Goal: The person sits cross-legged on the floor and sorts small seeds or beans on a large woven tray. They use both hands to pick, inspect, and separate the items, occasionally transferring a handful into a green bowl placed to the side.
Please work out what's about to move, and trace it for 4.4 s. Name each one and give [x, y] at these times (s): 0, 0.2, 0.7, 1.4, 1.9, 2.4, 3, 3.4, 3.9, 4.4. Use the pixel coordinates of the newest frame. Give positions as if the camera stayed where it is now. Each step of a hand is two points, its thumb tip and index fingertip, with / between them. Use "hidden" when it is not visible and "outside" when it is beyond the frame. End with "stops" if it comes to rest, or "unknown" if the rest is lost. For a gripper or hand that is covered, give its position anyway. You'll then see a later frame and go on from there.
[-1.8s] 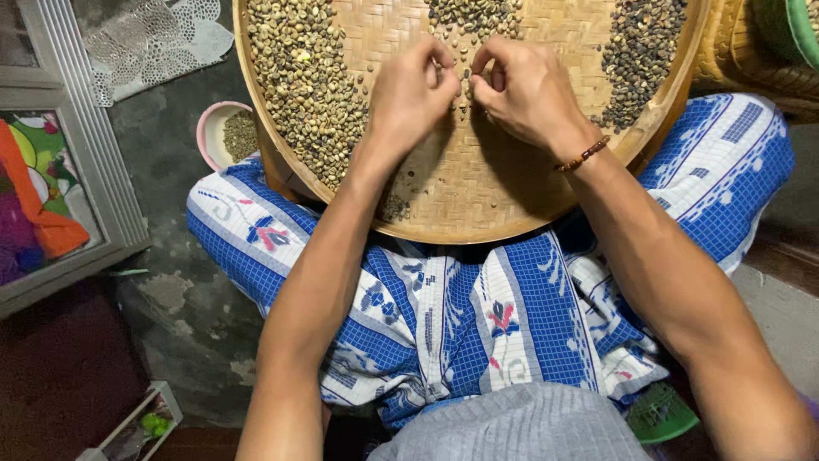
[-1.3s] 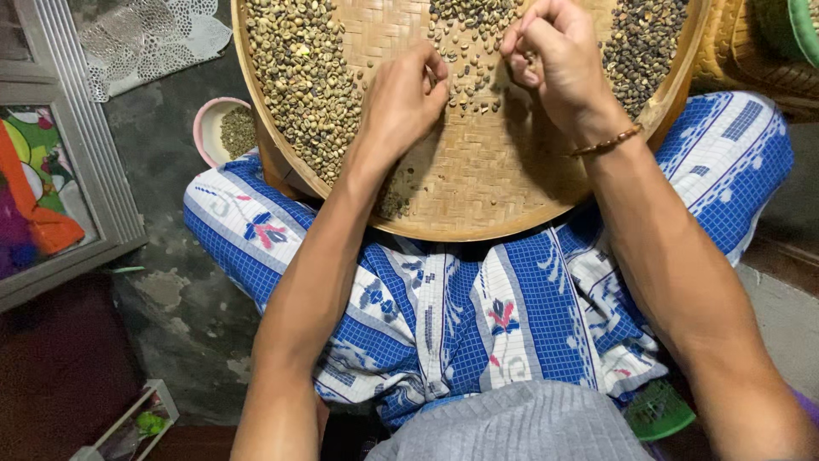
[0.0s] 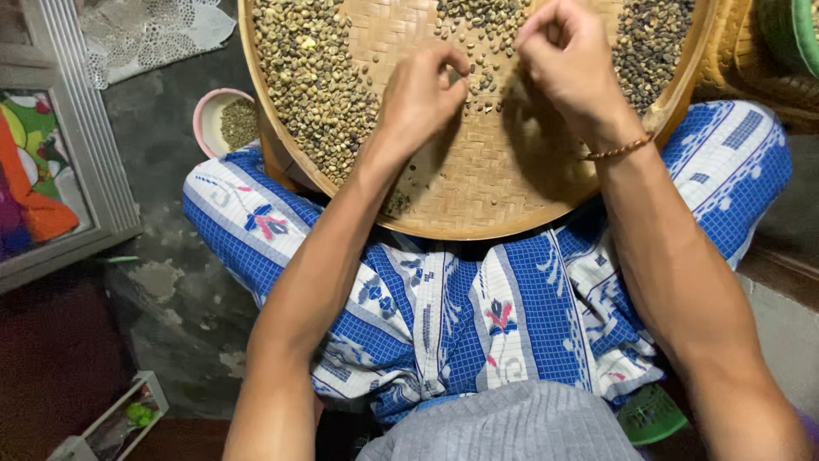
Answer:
handful of pale coffee beans: hidden hidden hidden hidden [525, 68] hidden hidden hidden hidden [539, 50]
left hand: [453, 80]/[460, 67] [456, 90]/[457, 85] [449, 86]/[448, 73] [434, 45]/[433, 54] [450, 88]/[448, 82] [454, 71]/[453, 69] [467, 86]/[464, 86] [463, 96]/[465, 96] [467, 99]/[465, 101] [452, 58]/[453, 63]
right hand: [520, 39]/[519, 41] [496, 75]/[495, 70] [489, 81]/[495, 77] [490, 69]/[497, 67] [501, 70]/[503, 65] [501, 87]/[504, 81] [495, 90]/[500, 83] [525, 60]/[528, 58] [501, 72]/[504, 68] [519, 51]/[519, 44]

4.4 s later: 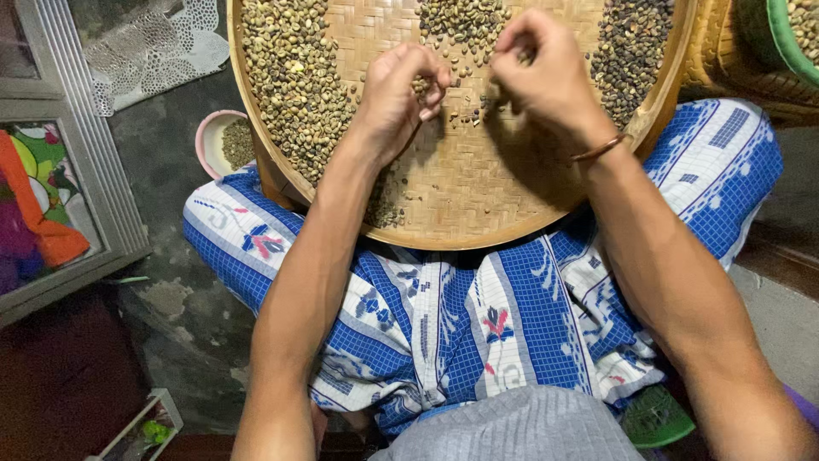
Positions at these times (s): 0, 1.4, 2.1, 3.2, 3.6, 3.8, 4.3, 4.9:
small pile of mixed coffee beans: [462, 20] [462, 20] [462, 20] [494, 43] [480, 43] stops
handful of pale coffee beans: [421, 87] outside hidden hidden hidden hidden hidden hidden
handful of pale coffee beans: [525, 54] outside hidden hidden hidden hidden hidden hidden
left hand: [438, 66]/[440, 70] outside outside [511, 96]/[488, 31] [445, 11]/outside [457, 5]/outside [442, 2]/outside [437, 9]/[437, 4]
right hand: [504, 56]/[504, 49] outside [631, 39]/[656, 14] [522, 32]/[525, 20] [508, 12]/[517, 9] [512, 7]/[517, 6] [497, 23]/[503, 16] outside

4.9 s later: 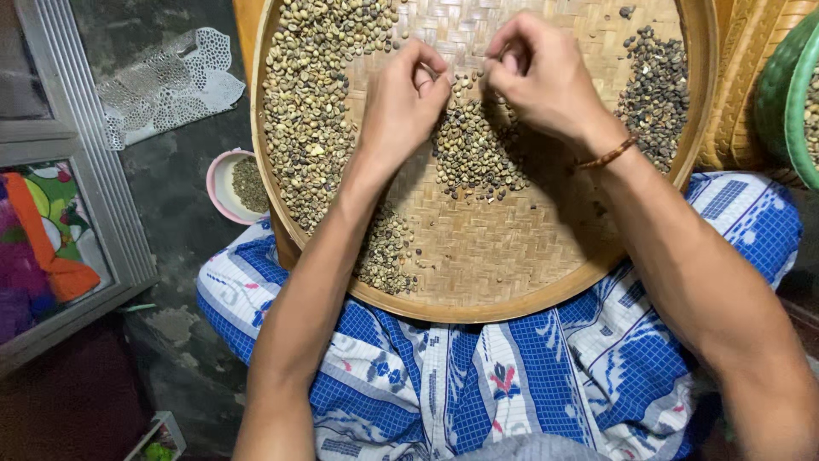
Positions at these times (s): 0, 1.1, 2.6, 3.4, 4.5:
left hand: [441, 79]/[441, 74] [447, 94]/[450, 89] [423, 93]/[423, 84] [437, 106]/[438, 104] [450, 73]/[449, 75]
right hand: [495, 64]/[499, 53] [518, 56]/[523, 46] [473, 78]/[481, 76] [474, 158]/[474, 142] [531, 65]/[533, 61]

